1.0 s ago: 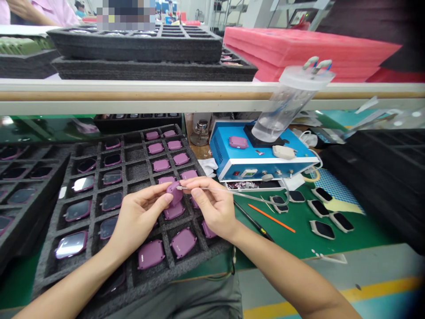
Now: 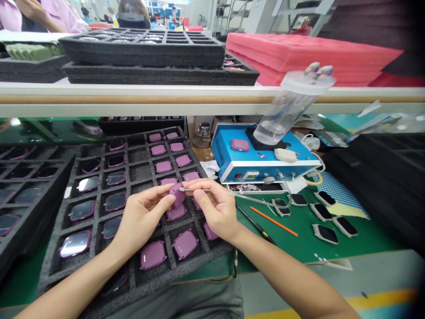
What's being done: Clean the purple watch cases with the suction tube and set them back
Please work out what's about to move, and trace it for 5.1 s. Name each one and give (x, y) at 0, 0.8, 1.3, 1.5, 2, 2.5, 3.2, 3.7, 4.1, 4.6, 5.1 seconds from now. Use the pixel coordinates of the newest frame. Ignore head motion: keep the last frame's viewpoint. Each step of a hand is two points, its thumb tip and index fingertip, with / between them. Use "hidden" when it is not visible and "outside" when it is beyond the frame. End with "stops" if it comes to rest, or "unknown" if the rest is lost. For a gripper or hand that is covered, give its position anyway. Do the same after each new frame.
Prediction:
suction tube with metal tip: (190, 190) (189, 197) (192, 202) (192, 202) (194, 192) (193, 191) (192, 190) stops
purple watch case: (177, 193) (147, 182) (143, 194) stops
purple watch case: (116, 283) (116, 283) (125, 280) (118, 269) (178, 190) (181, 192) (180, 192) (178, 190) stops
left hand: (181, 197)/(177, 186) (144, 177)/(154, 177) (114, 295)/(124, 274) (104, 290)/(124, 267) (181, 197)/(179, 185) (185, 202)/(180, 188) (185, 203)/(179, 188) stops

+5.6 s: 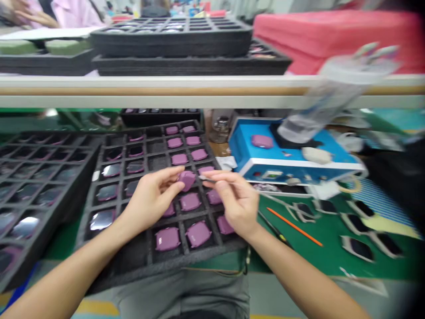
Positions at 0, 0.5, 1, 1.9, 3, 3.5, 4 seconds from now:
suction tube with metal tip: (210, 181) (209, 189) (211, 192) (210, 182) (209, 183) (209, 180) (210, 178)
purple watch case: (187, 180) (163, 165) stops
purple watch case: (134, 211) (134, 211) (141, 215) (197, 182) (196, 183) (196, 181) (197, 179)
left hand: (188, 182)/(185, 168) (160, 160)/(168, 159) (130, 225)/(141, 218) (200, 187)/(198, 177) (200, 188)/(198, 178) (201, 187)/(197, 176) (202, 187)/(195, 174)

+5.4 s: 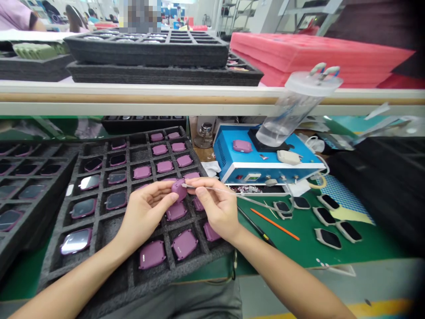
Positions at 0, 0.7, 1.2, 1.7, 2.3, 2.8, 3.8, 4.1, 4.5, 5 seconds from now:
suction tube with metal tip: (192, 188) (192, 187) (193, 194) (191, 196) (194, 198) (196, 187) stops
purple watch case: (179, 190) (179, 189) (168, 192) (140, 158) stops
purple watch case: (116, 201) (116, 201) (116, 201) (116, 201) (125, 192) (182, 189) stops
left hand: (183, 196)/(178, 184) (184, 195)/(178, 184) (161, 189)/(168, 182) (123, 168)/(128, 160) (123, 194)/(130, 187) (181, 193)/(182, 181) stops
right hand: (197, 190)/(192, 186) (198, 190)/(191, 187) (201, 194)/(194, 192) (199, 199)/(192, 195) (203, 194)/(194, 195) (204, 189)/(195, 186) stops

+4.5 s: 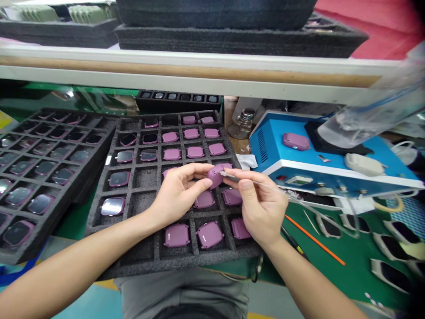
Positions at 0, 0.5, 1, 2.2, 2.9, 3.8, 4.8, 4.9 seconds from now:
purple watch case: (216, 175) (216, 174) (216, 172) (216, 172) (200, 169) (170, 120) stops
purple watch case: (148, 156) (148, 156) (148, 156) (148, 156) (148, 156) (149, 150) (216, 175) (216, 175)
left hand: (218, 182)/(219, 169) (219, 180)/(218, 168) (220, 178)/(213, 166) (220, 178)/(213, 166) (191, 161)/(197, 154) (145, 155)/(153, 149) (222, 187)/(219, 170) (222, 186)/(219, 170)

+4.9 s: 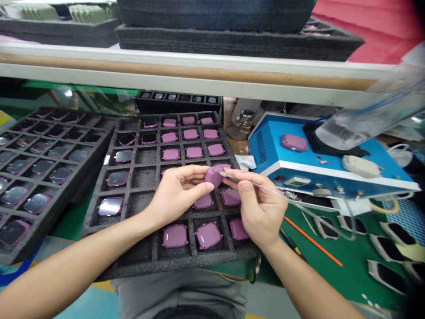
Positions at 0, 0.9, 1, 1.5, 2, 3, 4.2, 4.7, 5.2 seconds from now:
suction tube with metal tip: (232, 178) (234, 175) (234, 174) (234, 174) (233, 176) (235, 173) (233, 189) (235, 183) (231, 181)
purple watch case: (214, 175) (216, 174) (215, 174) (215, 172) (214, 174) (214, 173) (142, 242) stops
purple watch case: (149, 138) (149, 138) (149, 138) (149, 138) (149, 138) (149, 138) (149, 140) (209, 178) (213, 180)
left hand: (220, 187)/(218, 171) (223, 189)/(216, 169) (223, 188)/(216, 169) (224, 185)/(216, 167) (221, 187)/(218, 171) (223, 187)/(214, 168) (152, 142)/(154, 138) (207, 177)/(207, 166) (219, 188)/(215, 173)

